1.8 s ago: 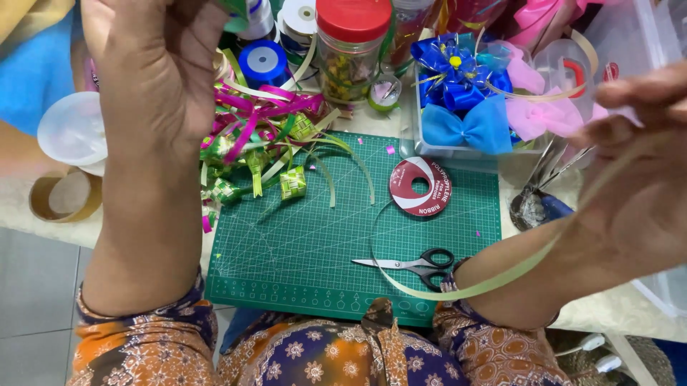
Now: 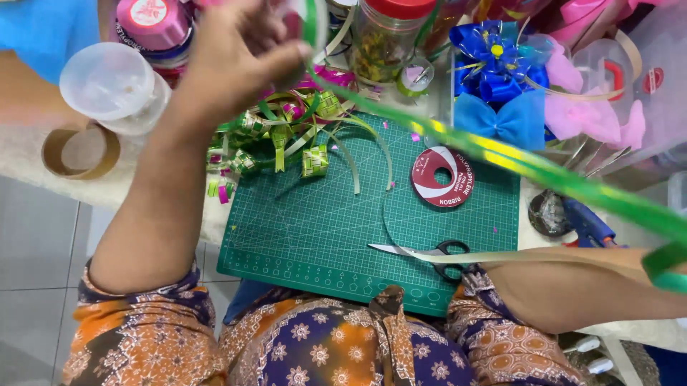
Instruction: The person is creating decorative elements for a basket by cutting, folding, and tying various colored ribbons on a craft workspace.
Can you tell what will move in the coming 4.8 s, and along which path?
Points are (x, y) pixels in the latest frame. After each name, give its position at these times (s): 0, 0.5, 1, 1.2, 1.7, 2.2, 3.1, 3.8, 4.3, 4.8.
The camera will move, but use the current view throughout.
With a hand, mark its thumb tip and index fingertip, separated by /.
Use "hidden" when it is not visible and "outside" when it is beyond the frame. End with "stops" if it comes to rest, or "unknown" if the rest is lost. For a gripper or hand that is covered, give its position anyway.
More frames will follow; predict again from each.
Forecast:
maroon spool of green ribbon: (301, 24) (365, 201) (356, 196) stops
cream and gold ribbon strip: hidden hidden (440, 114) (430, 124) (506, 97) (443, 166) (436, 47) (533, 11) (528, 88) (513, 48)
green ribbon strip: (505, 157) (468, 168) (410, 187) (452, 165) (446, 144) (361, 249) outside outside outside outside
left hand: (309, 61)/(299, 29) (398, 177)/(403, 147) (439, 77)/(453, 130) (425, 141)/(441, 128) (386, 126)/(368, 137) (457, 193)/(455, 197) (432, 25)/outside (478, 85)/(499, 72) (467, 127)/(466, 139) (479, 60)/(504, 16)

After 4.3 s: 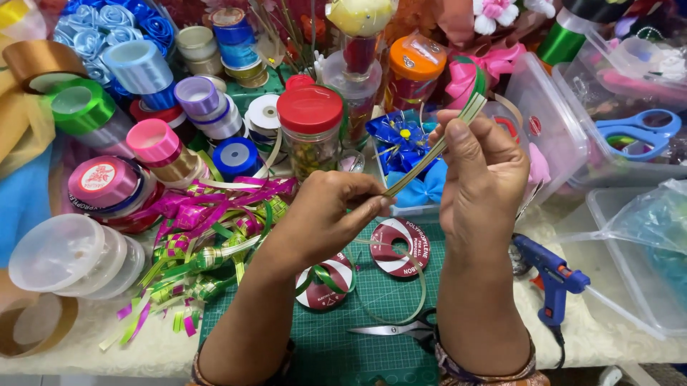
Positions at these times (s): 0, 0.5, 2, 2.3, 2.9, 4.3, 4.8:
cream and gold ribbon strip: (421, 165) (389, 148) (354, 153) (350, 149) (358, 143) (383, 175) (439, 169)
green ribbon strip: (472, 88) (384, 115) (337, 135) (335, 126) (347, 135) (340, 272) (349, 267)
left hand: (388, 203)/(392, 212) (362, 166)/(376, 128) (355, 156)/(338, 118) (350, 149)/(330, 103) (359, 155)/(319, 85) (379, 178)/(384, 205) (386, 209)/(387, 249)
right hand: (454, 125)/(450, 123) (378, 160)/(379, 174) (347, 168)/(360, 186) (347, 168)/(358, 181) (372, 155)/(375, 137) (391, 161)/(393, 155) (511, 125)/(512, 124)

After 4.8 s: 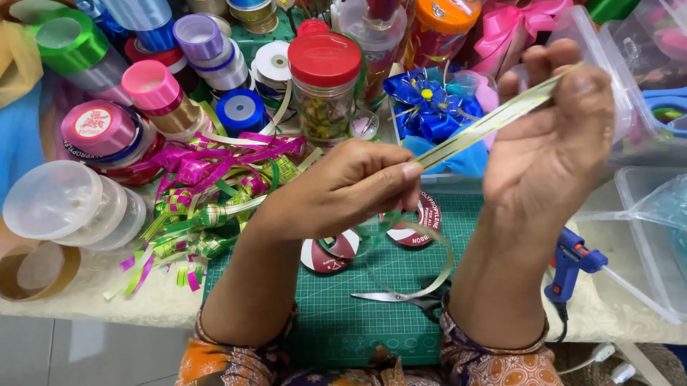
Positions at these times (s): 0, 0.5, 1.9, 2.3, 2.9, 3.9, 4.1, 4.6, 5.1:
cream and gold ribbon strip: (483, 127) (448, 150) (459, 151) (477, 146) (409, 175) (479, 137) (480, 136) (473, 136) (356, 61)
green ribbon strip: (370, 231) (511, 134) (451, 207) (535, 168) (382, 158) (490, 203) (502, 202) (491, 193) (378, 115)
left hand: (419, 169)/(414, 214) (331, 169)/(319, 209) (381, 169)/(366, 212) (351, 172)/(335, 214) (366, 185)/(353, 220) (373, 165)/(361, 209) (374, 165)/(364, 208) (378, 170)/(368, 212) (343, 84)/(360, 113)

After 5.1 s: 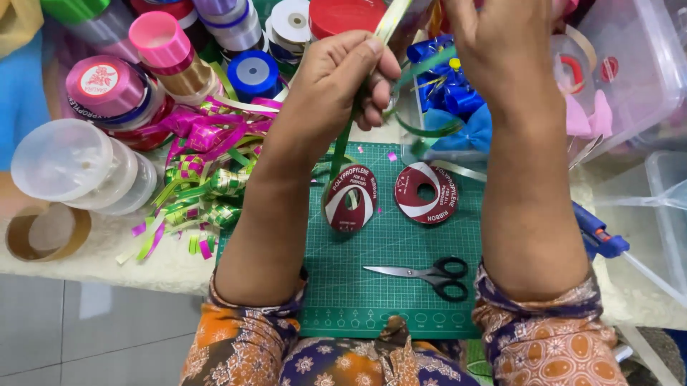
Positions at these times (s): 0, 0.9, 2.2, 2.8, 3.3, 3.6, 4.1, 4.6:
maroon spool of pink ribbon: (426, 193) (426, 193) (426, 193) (426, 193) (426, 193) (426, 193) (428, 203) (451, 194)
black-handled scissors: (423, 274) (431, 281) (440, 181) (440, 179) (415, 258) (404, 262) stops
cream and gold ribbon strip: (395, 16) (444, 80) (447, 84) (445, 84) (426, 66) (430, 87) (500, 130) (418, 29)
green ribbon strip: (413, 80) (396, 144) (423, 82) (422, 83) (396, 137) (388, 131) (394, 134) (429, 80)
left hand: (377, 42)/(393, 77) (403, 73)/(414, 101) (419, 106)/(425, 130) (420, 108)/(427, 133) (397, 81)/(410, 106) (362, 30)/(394, 56) (339, 30)/(391, 55) (392, 63)/(408, 105)

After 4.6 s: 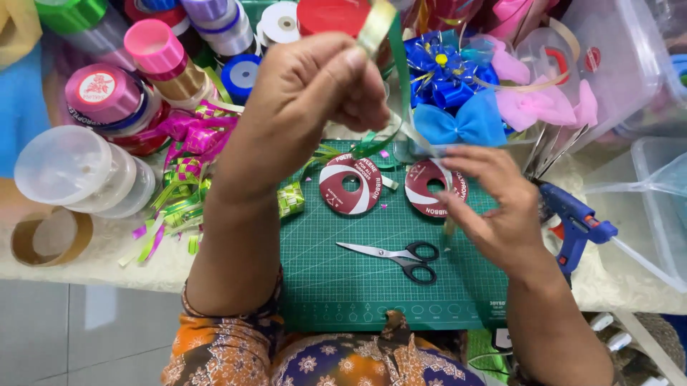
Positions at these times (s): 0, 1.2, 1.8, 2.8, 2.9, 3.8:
cream and gold ribbon strip: (378, 27) (403, 27) (469, 10) (569, 190) stops
green ribbon strip: (399, 75) (377, 54) (377, 134) (424, 78) (438, 61) (374, 48)
left hand: (363, 61)/(382, 100) (404, 71)/outside (395, 76)/(401, 67) (410, 84)/(413, 107) (411, 82)/(420, 120) outside
right hand: (438, 193)/(443, 165) (437, 75)/(427, 80) (481, 48)/(482, 40) (434, 64)/(418, 53) (461, 38)/(446, 31) (408, 96)/(395, 83)

